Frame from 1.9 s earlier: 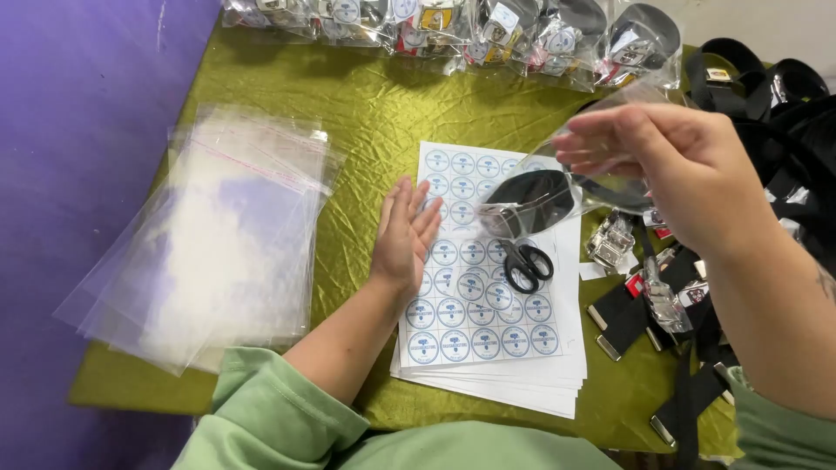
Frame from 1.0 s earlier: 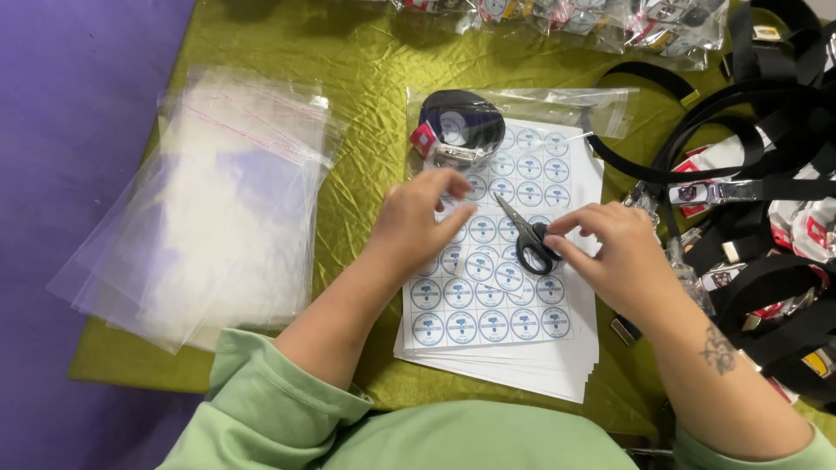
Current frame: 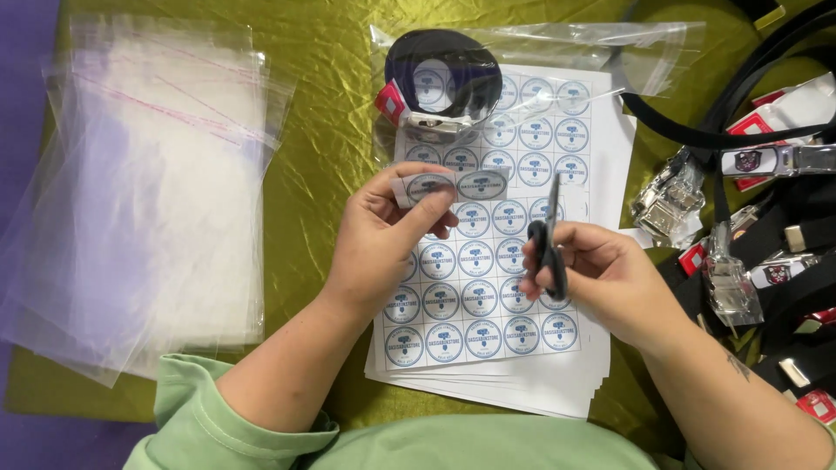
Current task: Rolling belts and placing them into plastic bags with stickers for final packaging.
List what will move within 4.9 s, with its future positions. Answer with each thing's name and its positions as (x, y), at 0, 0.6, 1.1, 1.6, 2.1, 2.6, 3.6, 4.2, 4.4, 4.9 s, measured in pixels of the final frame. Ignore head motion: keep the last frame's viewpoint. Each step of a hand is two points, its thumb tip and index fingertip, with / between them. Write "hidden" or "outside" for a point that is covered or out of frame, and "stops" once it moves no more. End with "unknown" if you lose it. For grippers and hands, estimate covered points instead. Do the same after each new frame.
black-handled scissors: (549, 242) (490, 289) (490, 289) (491, 289) (497, 288) (497, 284) (496, 284) (498, 281) stops
blue logo sticker: (482, 184) (500, 198) (510, 215) (514, 219) (515, 221) (511, 216) (501, 218) (500, 217) (507, 224) (508, 225)
small strip of blue logo sticker paper: (426, 188) (438, 213) (455, 231) (459, 236) (461, 238) (458, 236) (449, 239) (449, 241) (454, 249) (455, 250)
left hand: (448, 195)/(450, 180) (458, 220)/(450, 215) (476, 234)/(450, 244) (481, 237)/(458, 246) (482, 239)/(459, 250) (480, 236)/(460, 248) (466, 226)/(457, 230) (465, 228)/(456, 235) (471, 237)/(466, 239) (473, 238)/(466, 239)
right hand: (524, 280)/(522, 255) (527, 358)/(488, 290) (519, 345)/(484, 276) (517, 339)/(483, 272) (518, 339)/(484, 273) (514, 329)/(481, 266) (500, 321)/(505, 312) stops

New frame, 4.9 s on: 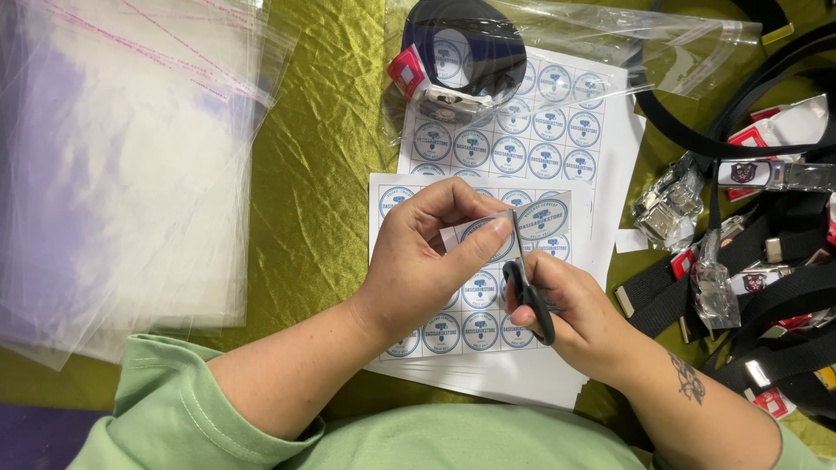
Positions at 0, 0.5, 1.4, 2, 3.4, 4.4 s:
rolled black belt in clear plastic bag: (462, 59) (462, 59) (462, 59) (462, 59) (462, 59) (486, 102)
black-handled scissors: (524, 275) (523, 277) (516, 277) (515, 274) (542, 240) (542, 240)
blue logo sticker: (542, 217) (541, 218) (531, 227) (524, 209) (551, 272) (570, 165)
left hand: (503, 227)/(493, 228) (512, 235)/(486, 191) (494, 245)/(546, 211) (491, 233)/(534, 184) (528, 272)/(555, 250) (447, 170)/(430, 80)
right hand: (516, 311)/(513, 304) (518, 311)/(515, 307) (507, 314)/(522, 310) (507, 312)/(529, 307) (568, 268)/(560, 261) (597, 169)/(588, 163)

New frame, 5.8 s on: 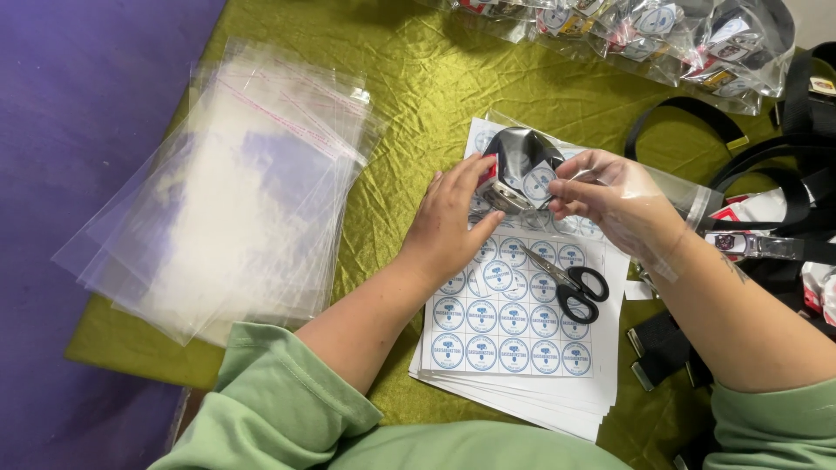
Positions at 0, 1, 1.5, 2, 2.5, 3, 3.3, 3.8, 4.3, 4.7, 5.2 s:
rolled black belt in clear plastic bag: (522, 168) (526, 172) (526, 173) (533, 173) (533, 174) (535, 183) (546, 188) (566, 249) (529, 215) stops
blue logo sticker: (539, 183) (521, 216) hidden hidden hidden hidden hidden hidden hidden hidden hidden
left hand: (502, 213)/(494, 159) (494, 222)/(497, 163) (489, 218)/(495, 162) (485, 224)/(496, 199) (467, 211)/(473, 216) (498, 236)/(496, 237) (522, 215)/(521, 195) (523, 198)/(523, 183) (480, 167)/(493, 173) (476, 164)/(482, 156) (488, 168)/(485, 163)
right hand: (553, 185)/(558, 174) (535, 217)/(532, 206) (555, 210)/(542, 200) (748, 234)/(761, 223) (602, 235)/(583, 242) (619, 209)/(617, 219) (658, 201)/(651, 218) (693, 205)/(694, 219) (645, 196)/(643, 181) (609, 197)/(612, 190) (604, 201)/(612, 191)

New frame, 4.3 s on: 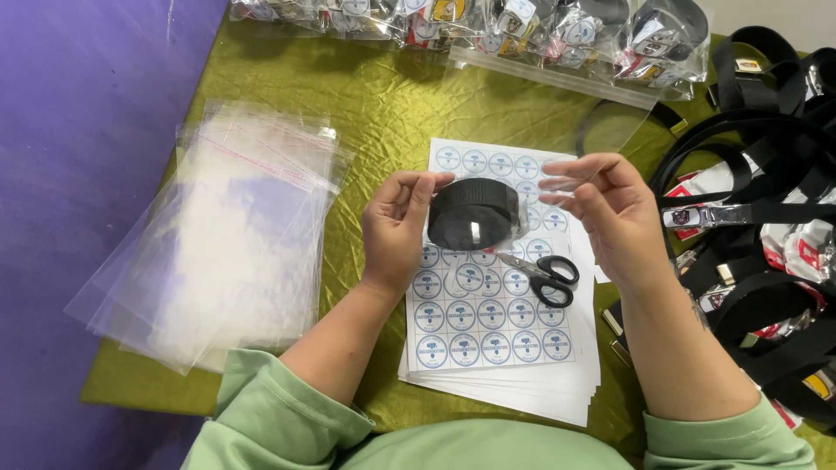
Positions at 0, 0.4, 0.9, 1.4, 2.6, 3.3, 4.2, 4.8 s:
rolled black belt in clear plastic bag: (477, 213) (476, 210) (480, 213) (477, 209) (472, 208) (469, 208) (465, 180) (479, 212)
left hand: (428, 177)/(442, 181) (424, 176)/(429, 168) (435, 178)/(435, 174) (431, 175)/(426, 165) (427, 169)/(432, 157) (424, 171)/(426, 166) (422, 175)/(445, 166) (432, 180)/(445, 193)
right hand: (577, 183)/(576, 170) (553, 189)/(555, 182) (550, 193)/(555, 183) (564, 183)/(567, 167) (561, 186)/(564, 170) (560, 188)/(559, 180) (558, 189)/(556, 192) (521, 215)/(508, 203)

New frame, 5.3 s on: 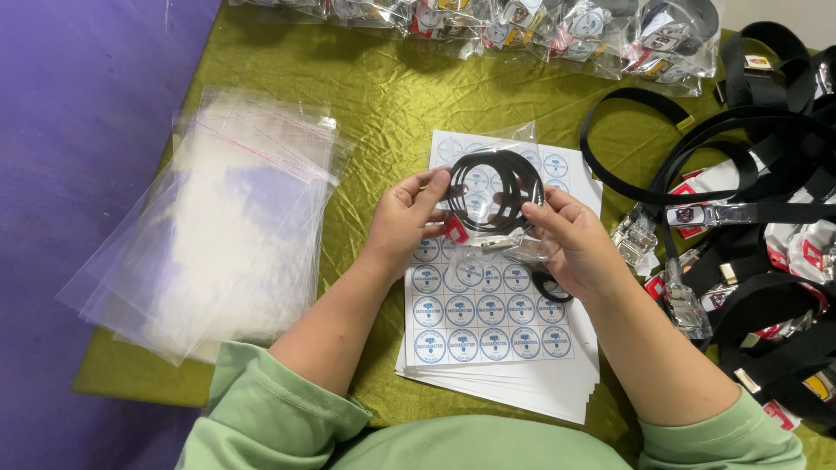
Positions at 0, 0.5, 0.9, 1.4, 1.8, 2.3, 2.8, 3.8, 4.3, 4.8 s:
rolled black belt in clear plastic bag: (494, 197) (496, 185) (494, 189) (427, 46) outside (279, 55) stops
stack of clear plastic bags: (229, 225) (229, 225) (229, 225) (229, 225) (229, 225) (229, 225) (229, 225) (229, 225) (259, 243) (259, 238)
left hand: (445, 172)/(451, 173) (461, 185)/(454, 189) (467, 187)/(454, 192) (384, 64)/(378, 52) outside (248, 54)/(240, 47) (243, 39)/(233, 38) (212, 26)/(199, 49) (248, 126)/(215, 92) (242, 117)/(208, 88)
right hand: (523, 205)/(518, 188) (532, 196)/(520, 188) (532, 193)/(515, 197) (525, 213)/(518, 187) (502, 235)/(497, 207) (494, 232)/(499, 198) (494, 233)/(499, 199) (493, 233)/(497, 200) (492, 237)/(497, 202) (492, 240)/(498, 204)

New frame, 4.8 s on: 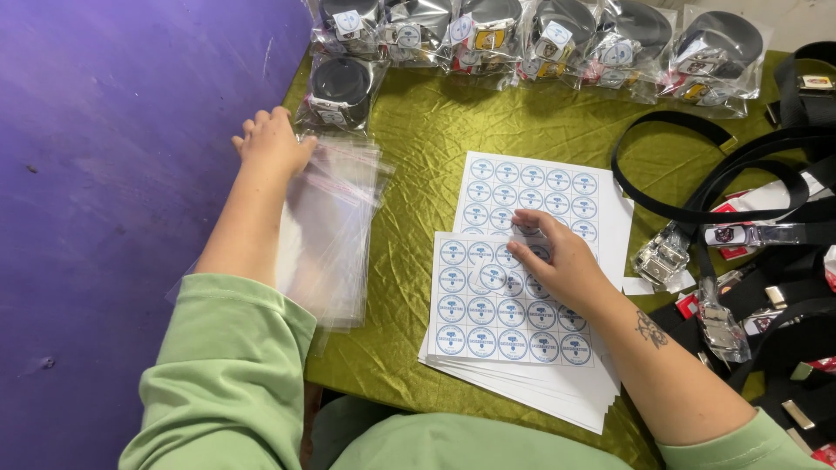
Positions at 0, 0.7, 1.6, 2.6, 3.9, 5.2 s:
stack of clear plastic bags: (307, 228) (279, 246) (290, 241) stops
black webbing belt with metal buckle: (654, 206) (654, 206) (654, 206) (659, 198) (607, 134) (577, 161)
left hand: (308, 140)/(285, 118) (392, 177)/(362, 150) (498, 289)/(489, 259) (531, 273)/(534, 239) (517, 250)/(529, 203) (527, 250)/(528, 215)
right hand: (507, 245)/(516, 214) (512, 237)/(514, 212) (617, 247)/(611, 234) (667, 211)/(672, 196) (649, 169)/(651, 179) (660, 211)/(643, 246)

